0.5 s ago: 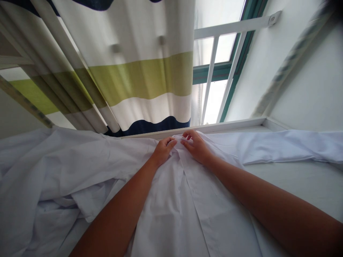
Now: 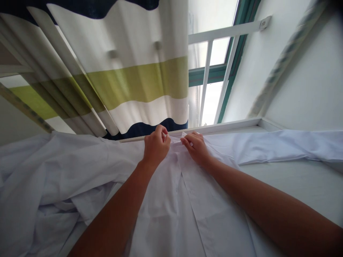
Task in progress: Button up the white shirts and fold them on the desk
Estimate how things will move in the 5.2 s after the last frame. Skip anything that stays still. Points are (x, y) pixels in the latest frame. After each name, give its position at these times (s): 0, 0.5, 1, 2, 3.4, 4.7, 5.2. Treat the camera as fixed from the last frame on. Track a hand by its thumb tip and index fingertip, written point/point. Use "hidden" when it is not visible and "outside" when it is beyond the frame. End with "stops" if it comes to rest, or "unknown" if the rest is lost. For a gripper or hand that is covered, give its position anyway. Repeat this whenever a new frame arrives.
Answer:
white long-sleeved shirt: (189, 196) (192, 200) (190, 208) (191, 211) (189, 216) (189, 218) (188, 219)
left hand: (168, 138)/(169, 136) (180, 165)/(182, 165) (176, 164)/(181, 163) (174, 160)/(175, 160) (177, 161)/(176, 161) stops
right hand: (182, 139)/(185, 146) (178, 146)/(181, 149) (183, 163)/(183, 163) (182, 165)/(185, 165) (183, 158)/(183, 161) (183, 159)/(180, 164) (182, 161)/(176, 161)

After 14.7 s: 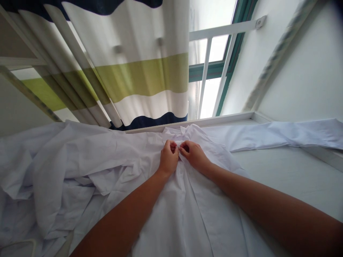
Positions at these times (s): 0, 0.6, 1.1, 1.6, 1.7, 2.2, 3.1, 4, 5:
white long-sleeved shirt: (186, 193) (186, 187) (186, 186) (186, 187) (186, 187) (186, 188) (188, 190) (190, 194) (186, 203)
left hand: (178, 149)/(176, 147) (179, 148)/(174, 146) (178, 149)/(173, 147) (178, 149)/(175, 148) (178, 149)/(175, 148) (179, 147)/(174, 145) (178, 153)/(178, 154) (178, 173)/(179, 174) (178, 173)/(177, 175)
right hand: (180, 149)/(180, 150) (180, 148)/(181, 150) (180, 147)/(180, 150) (180, 149)/(180, 150) (180, 149)/(180, 150) (182, 146)/(182, 148) (186, 142)/(189, 148) (188, 140)/(191, 147) (188, 178)/(195, 178)

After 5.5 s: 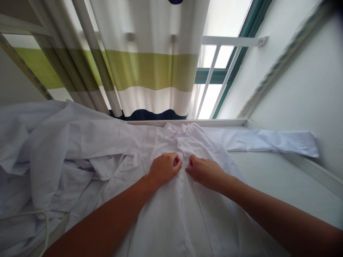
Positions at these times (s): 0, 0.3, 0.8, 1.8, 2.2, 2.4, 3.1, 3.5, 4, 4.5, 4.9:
white long-sleeved shirt: (186, 191) (187, 192) (187, 191) (188, 175) (189, 176) (188, 177) stops
left hand: (180, 162)/(178, 165) (180, 160)/(178, 164) (180, 160)/(178, 163) (183, 154)/(180, 160) (184, 155)/(180, 160) (183, 155)/(179, 160) (184, 155)/(179, 160) (184, 155)/(181, 160) (185, 155)/(184, 162) (186, 156)/(184, 162) (185, 158)/(183, 163)
right hand: (189, 167)/(192, 166) (193, 165)/(195, 168) (187, 159)/(188, 163) (185, 156)/(185, 159) (185, 157)/(184, 160) (186, 157)/(184, 160) (185, 157)/(185, 159) (185, 157)/(185, 160) (184, 159)/(183, 158) (185, 159)/(186, 160) (185, 160)/(186, 161)

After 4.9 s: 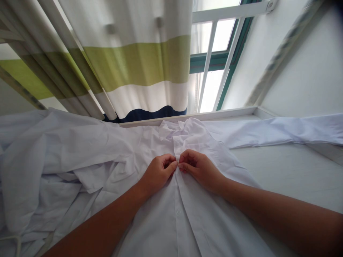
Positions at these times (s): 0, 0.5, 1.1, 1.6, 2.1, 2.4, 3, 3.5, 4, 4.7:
right hand: (180, 165)/(182, 166) (178, 166)/(180, 165) (180, 165)/(179, 164) (180, 166)/(179, 162) stops

